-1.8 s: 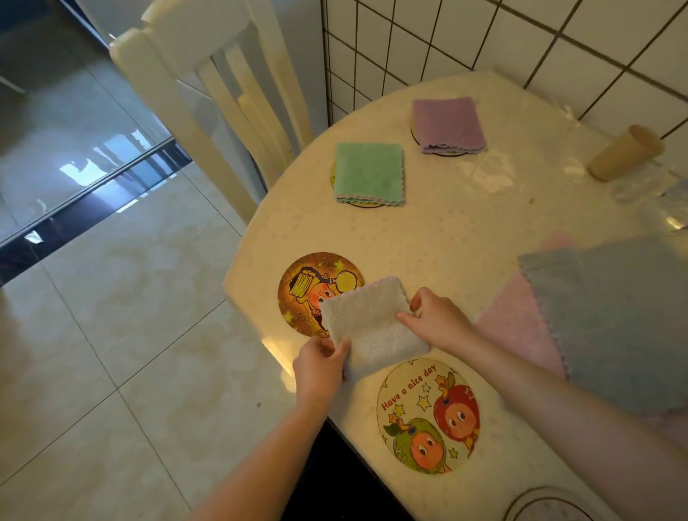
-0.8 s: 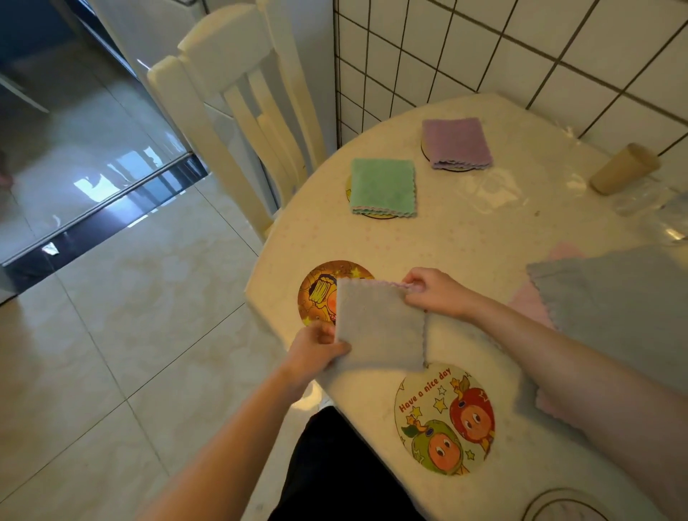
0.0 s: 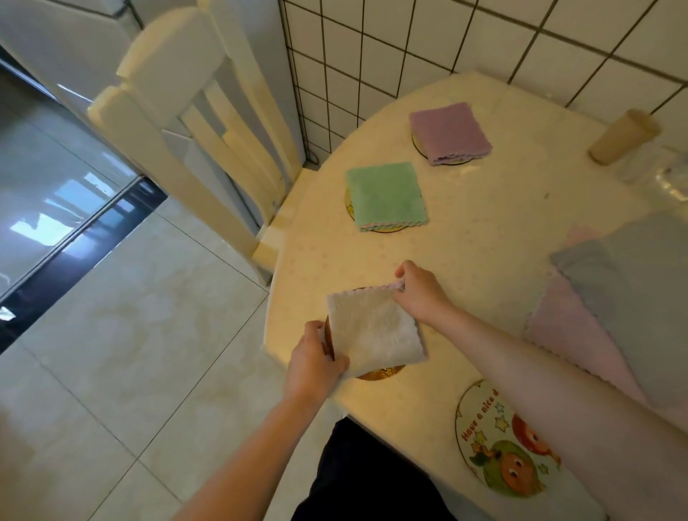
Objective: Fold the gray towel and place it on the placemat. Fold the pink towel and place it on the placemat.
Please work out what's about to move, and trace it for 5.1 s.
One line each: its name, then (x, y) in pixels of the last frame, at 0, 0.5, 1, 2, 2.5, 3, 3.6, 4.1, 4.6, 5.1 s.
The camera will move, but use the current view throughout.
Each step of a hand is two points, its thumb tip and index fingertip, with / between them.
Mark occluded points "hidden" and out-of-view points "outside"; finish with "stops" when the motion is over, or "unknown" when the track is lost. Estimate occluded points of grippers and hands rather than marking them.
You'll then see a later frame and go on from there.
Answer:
light gray folded towel: (375, 329) (359, 323) (348, 317) stops
purplish-pink towel with gray reverse: (634, 295) (634, 295) (675, 301) outside outside outside outside (644, 509) (634, 502) (648, 511)
left hand: (345, 356)/(326, 326) (416, 343)/(414, 314) (637, 405)/(615, 380) (625, 271)/(606, 262) (625, 268)/(645, 255) (590, 453)/(594, 431) outside (573, 428)/(559, 438) (576, 432)/(560, 408) outside
right hand: (396, 286)/(399, 275) (487, 303)/(483, 292) (652, 398)/(659, 390) outside outside outside outside outside outside outside

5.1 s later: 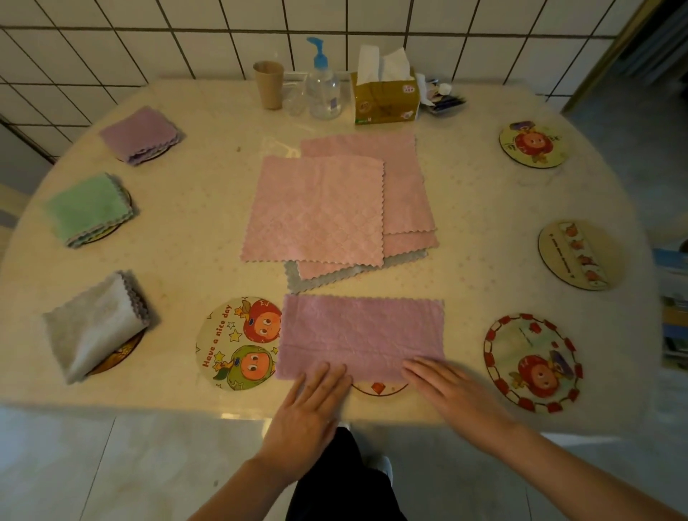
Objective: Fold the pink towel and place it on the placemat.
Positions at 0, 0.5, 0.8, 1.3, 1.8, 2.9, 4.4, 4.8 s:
purplish-pink towel with gray reverse: (361, 337) (360, 337) (363, 340) (370, 394) (356, 379) (343, 364) (239, 344) (235, 344)
left hand: (338, 421)/(345, 377) (314, 423)/(312, 376) (355, 412)/(359, 360) (388, 454)/(394, 418) (343, 420)/(360, 421) (325, 396)/(311, 408) (228, 386)/(197, 350) (226, 377)/(214, 349)
right hand: (463, 415)/(410, 372) (451, 405)/(411, 372) (458, 403)/(419, 382) (458, 432)/(404, 405) (413, 396)/(390, 379) (342, 320)/(339, 293) (242, 296)/(249, 279) (273, 287)/(273, 279)

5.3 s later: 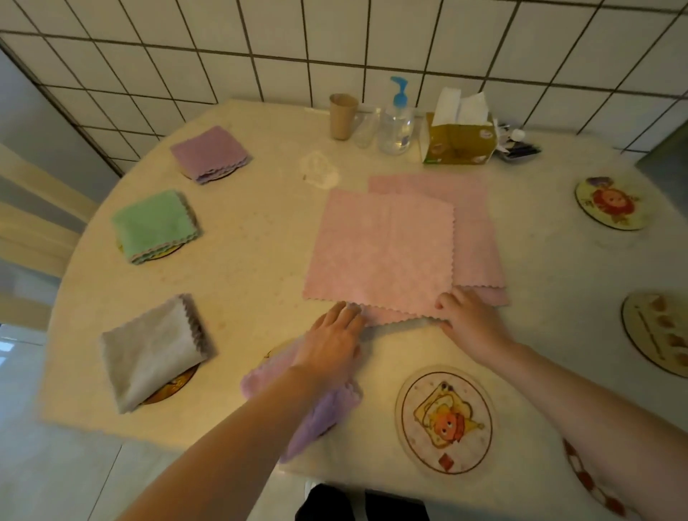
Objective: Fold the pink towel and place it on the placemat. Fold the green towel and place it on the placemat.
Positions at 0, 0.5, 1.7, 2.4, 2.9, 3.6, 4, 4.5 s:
green towel with pink reverse: (383, 252) (380, 252) (430, 233) (495, 433) (478, 400) (467, 386) (483, 388) (477, 384)
left hand: (362, 340)/(368, 310) (419, 317)/(414, 291) (374, 259)/(388, 239) (396, 507)/(436, 490) (415, 377)/(411, 384) (412, 341)/(406, 349) (456, 388)/(453, 368) (453, 465)/(446, 423)
right hand: (440, 321)/(443, 310) (452, 321)/(456, 313) (542, 240)/(545, 234) outside (587, 398)/(583, 394) (560, 368)/(565, 371) (583, 422)/(571, 401) (574, 475)/(553, 444)

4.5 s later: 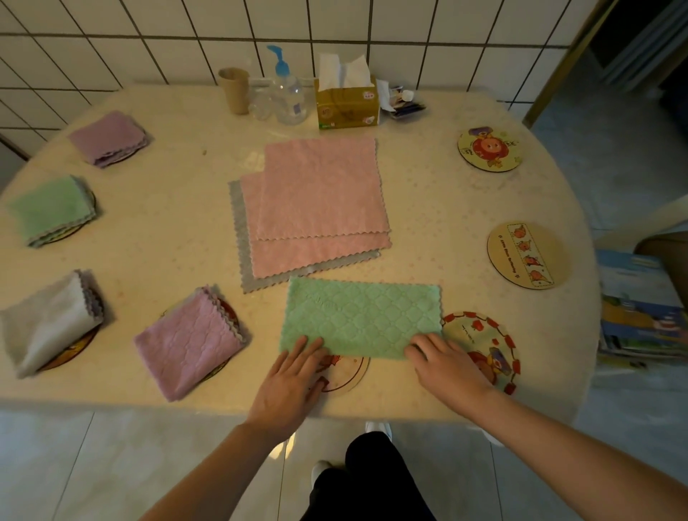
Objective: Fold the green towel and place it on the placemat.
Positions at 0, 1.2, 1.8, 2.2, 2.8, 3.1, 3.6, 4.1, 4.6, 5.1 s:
green towel with pink reverse: (362, 318) (379, 362) (358, 349) (347, 342) (349, 343) (351, 343) (324, 354) (319, 344) stops
left hand: (323, 380)/(324, 349) (403, 437)/(398, 390) (353, 365)/(357, 382) (325, 355)/(330, 360) (319, 357)/(298, 356) (320, 360)/(300, 356) (286, 370)/(283, 372) (255, 357)/(247, 344) (277, 255)/(286, 240) (295, 232)/(290, 223)
right hand: (435, 379)/(417, 356) (447, 390)/(426, 383) (399, 344)/(393, 343) (366, 321)/(385, 325) (339, 300)/(342, 280) (342, 316)/(350, 302) (313, 317)/(315, 302) (343, 281)/(338, 276) (361, 233)/(363, 223) (382, 203)/(378, 201)

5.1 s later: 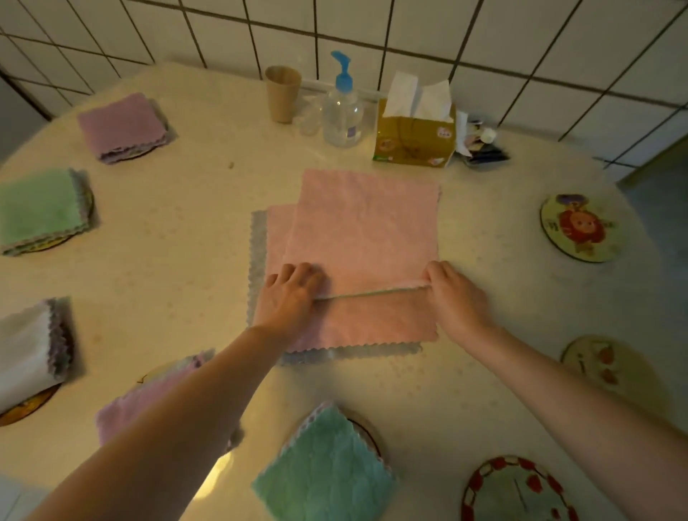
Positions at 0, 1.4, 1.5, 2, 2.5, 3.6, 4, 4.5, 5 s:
green towel with pink reverse: (365, 231) (556, 445) (550, 436) (515, 393) (514, 392) (553, 363) (556, 363) (586, 424) (564, 465)
left hand: (320, 300)/(316, 282) (460, 485)/(468, 473) (453, 442)/(459, 438) (433, 358)/(427, 357) (437, 348)/(429, 341) (546, 436)/(542, 392) (497, 404)/(480, 364) (590, 492)/(590, 448) outside/(594, 499)
right hand: (437, 286)/(432, 280) (676, 488)/(673, 479) (661, 439)/(654, 427) (595, 360)/(602, 366) (583, 356)/(589, 352) (627, 454)/(599, 429) (636, 450)/(600, 428) outside (648, 512)/(598, 480)

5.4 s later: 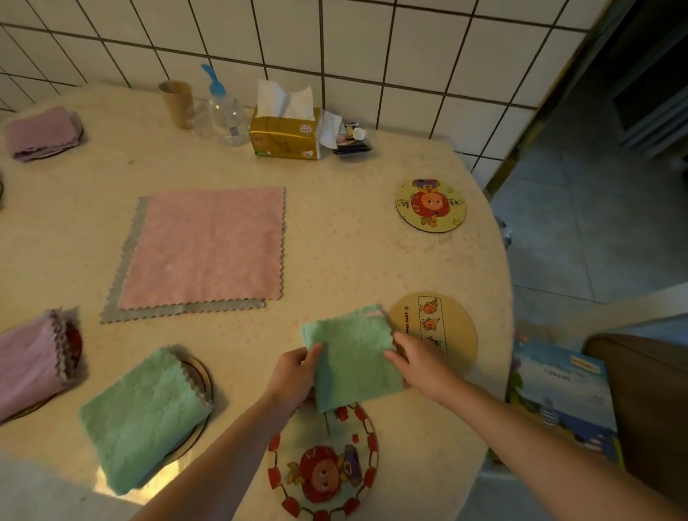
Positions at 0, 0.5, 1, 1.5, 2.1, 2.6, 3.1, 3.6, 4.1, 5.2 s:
green towel with pink reverse: (355, 359) (351, 360) (356, 361) (354, 360) (346, 471) (334, 456) (335, 441) stops
green towel with pink reverse: (208, 247) (208, 247) (208, 247) (208, 247) (208, 247) (208, 247) (208, 247) (207, 244) (201, 241) (358, 290)
left hand: (321, 340)/(330, 360) (309, 342)/(321, 360) (314, 334)/(303, 325) (314, 335)/(308, 331) (302, 447)/(296, 450) (268, 452)/(269, 443) (220, 381)/(232, 361) (205, 304)/(219, 285) (222, 292)/(223, 277) (313, 353)/(321, 332)
right hand: (384, 354)/(385, 357) (379, 337)/(388, 348) (365, 310)/(373, 297) (365, 327)/(368, 308) (341, 416)/(338, 392) (331, 397)/(328, 380) (316, 333)/(302, 326) (277, 295)/(271, 289) (253, 249)/(252, 250) (456, 317)/(431, 307)

